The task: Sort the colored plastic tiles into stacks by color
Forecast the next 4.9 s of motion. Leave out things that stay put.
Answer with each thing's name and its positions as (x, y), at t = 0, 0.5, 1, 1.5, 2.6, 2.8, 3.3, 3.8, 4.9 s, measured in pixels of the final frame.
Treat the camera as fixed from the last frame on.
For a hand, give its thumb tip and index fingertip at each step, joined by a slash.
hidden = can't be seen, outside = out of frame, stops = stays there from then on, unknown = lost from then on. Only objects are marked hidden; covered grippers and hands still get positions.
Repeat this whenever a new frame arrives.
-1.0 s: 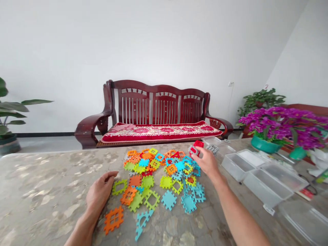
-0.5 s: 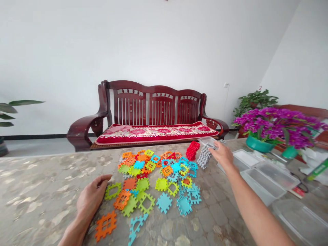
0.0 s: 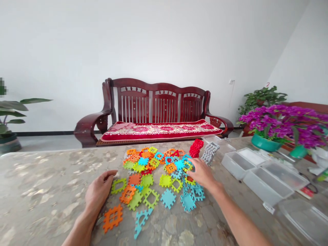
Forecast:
solid gray square tile: hidden hidden hidden hidden (176, 172) (182, 176) (181, 177) (181, 179) (205, 160)
right hand: (190, 170)/(187, 159) (181, 173)/(174, 164) (180, 171)/(174, 166) (172, 172)/(168, 166) (182, 172)/(173, 169) (190, 177)/(179, 168) (190, 181)/(177, 174) (185, 187)/(180, 176) (204, 155)/(202, 152)

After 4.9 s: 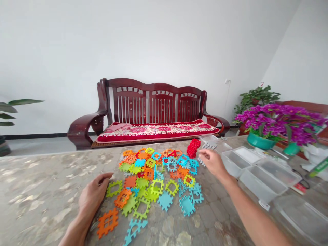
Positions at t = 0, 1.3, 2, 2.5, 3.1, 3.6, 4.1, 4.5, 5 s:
pile of mixed colored tiles: (151, 174) (152, 176) (151, 179) (150, 178) (147, 183) (148, 185) (147, 179) (144, 180) (145, 181)
teal triangular tile: (134, 229) (134, 229) (134, 229) (134, 229) (134, 229) (134, 229) (124, 243) outside outside
solid teal square tile: (165, 201) (165, 201) (165, 201) (165, 201) (165, 201) (165, 201) (157, 212) (149, 222) (149, 225)
lime square frame tile: hidden (180, 193) (180, 193) (180, 193) (180, 193) (181, 194) (180, 193) (171, 196) (171, 196)
orange four-pane tile: (108, 223) (108, 223) (108, 223) (108, 223) (108, 223) (108, 223) (108, 223) (93, 226) (96, 226)
left hand: (107, 178)/(110, 175) (108, 178)/(112, 174) (114, 179)/(120, 174) (124, 180)/(128, 174) (120, 188)/(117, 184) (119, 180)/(122, 172) (168, 237)/(169, 190) (157, 203)/(160, 184) (119, 178)/(116, 167)
right hand: (200, 154)/(199, 151) (179, 168)/(178, 162) (170, 156)/(168, 153) (163, 155)/(163, 152) (160, 169)/(158, 163) (179, 171)/(179, 166) (184, 172)/(183, 167) (180, 171)/(177, 167) (175, 176)/(172, 173)

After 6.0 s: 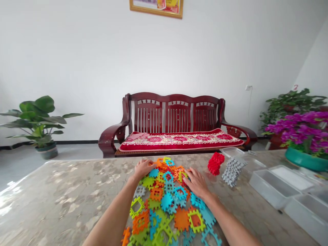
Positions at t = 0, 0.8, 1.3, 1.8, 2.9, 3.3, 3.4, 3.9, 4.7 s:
left hand: (155, 164)/(153, 164) (168, 162)/(169, 165) (175, 166)/(170, 158) (177, 174)/(179, 163) (196, 245)/(188, 205) (200, 238)/(191, 199) (197, 233)/(191, 197) (165, 193)/(170, 176) outside/(181, 237)
right hand: (184, 178)/(183, 171) (194, 177)/(191, 176) (197, 180)/(194, 174) (193, 182)/(190, 177) (196, 193)/(197, 193) (190, 200)/(190, 196) (189, 200)/(188, 198) (179, 185)/(176, 175) (197, 223)/(194, 202)

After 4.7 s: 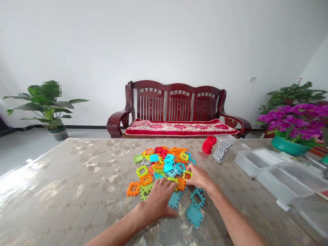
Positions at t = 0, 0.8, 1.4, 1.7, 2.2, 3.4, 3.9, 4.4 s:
solid teal square tile: (174, 200) (174, 200) (174, 200) (174, 200) (174, 200) (170, 188) (169, 185) (170, 159)
solid orange square tile: (180, 184) (180, 184) (179, 180) (180, 174) (167, 161) hidden hidden hidden
lime square frame tile: (188, 176) (188, 176) (183, 170) (182, 163) (169, 157) hidden hidden hidden
left hand: (176, 216)/(176, 189) (174, 210)/(179, 184) (175, 204)/(178, 182) (175, 189)/(178, 172) (159, 170)/(163, 162) (146, 193)/(157, 177) (148, 188)/(154, 174) (159, 167)/(161, 154)
right hand: (189, 183)/(188, 171) (187, 185)/(186, 176) (178, 178)/(180, 174) (176, 169)/(178, 165) (174, 156)/(173, 149) (173, 195)/(170, 185) (171, 193)/(168, 180) (171, 165)/(168, 156)

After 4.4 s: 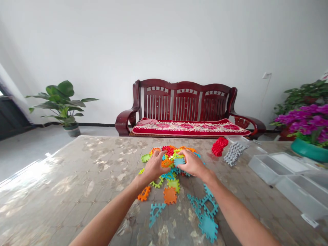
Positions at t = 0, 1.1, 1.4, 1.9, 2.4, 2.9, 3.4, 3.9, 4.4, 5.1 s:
teal triangular tile: (156, 212) (156, 212) (156, 212) (159, 210) (159, 182) (159, 162) (155, 167) (155, 167) hidden hidden
solid teal square tile: (209, 227) (209, 227) (209, 227) (209, 227) (205, 225) (199, 171) (190, 169) hidden hidden hidden
solid teal square tile: (212, 189) (212, 189) (212, 189) (212, 189) (212, 189) (212, 189) (212, 189) (215, 190) (207, 206) (179, 168)
teal triangular tile: (195, 203) (195, 203) (195, 203) (195, 203) (195, 203) (195, 203) (189, 209) (176, 186) (155, 172) hidden
solid orange square tile: (170, 195) (170, 191) (172, 169) hidden hidden hidden hidden hidden hidden hidden
left hand: (167, 168)/(169, 155) (146, 196)/(153, 192) (148, 195)/(154, 187) (153, 226)/(160, 207) (150, 208)/(160, 206) (159, 165)/(161, 164) (177, 218)/(188, 211) (165, 193)/(174, 186) (146, 160)/(145, 157) (143, 160)/(143, 157)
right hand: (180, 166)/(177, 157) (171, 196)/(172, 184) (172, 172)/(173, 163) (197, 204)/(189, 183) (203, 216)/(196, 209) (202, 169)/(197, 167) (213, 184)/(201, 174) (222, 201)/(207, 184) (215, 216)/(200, 199) (197, 154)/(195, 148)

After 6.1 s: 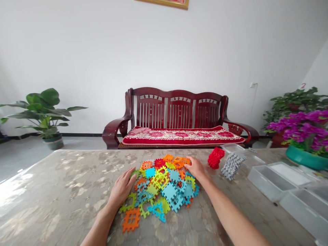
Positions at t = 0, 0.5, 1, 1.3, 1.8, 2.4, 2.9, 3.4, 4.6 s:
orange plastic tile: (186, 161) (204, 172) (203, 170) hidden hidden hidden (202, 171) (202, 171) hidden
orange open-frame tile: hidden (188, 165) (188, 165) (188, 165) (193, 168) (199, 166) (203, 169) (201, 167) hidden
orange cutout tile: hidden hidden hidden hidden (178, 163) (178, 163) (178, 163) (178, 163) (190, 160)
right hand: (186, 165)/(186, 157) (209, 177)/(202, 167) (202, 173)/(201, 166) (194, 169)/(191, 165) (191, 171)/(192, 169) (198, 168)/(199, 162) (201, 171)/(205, 165) (200, 170)/(202, 163) (192, 164)/(190, 163)

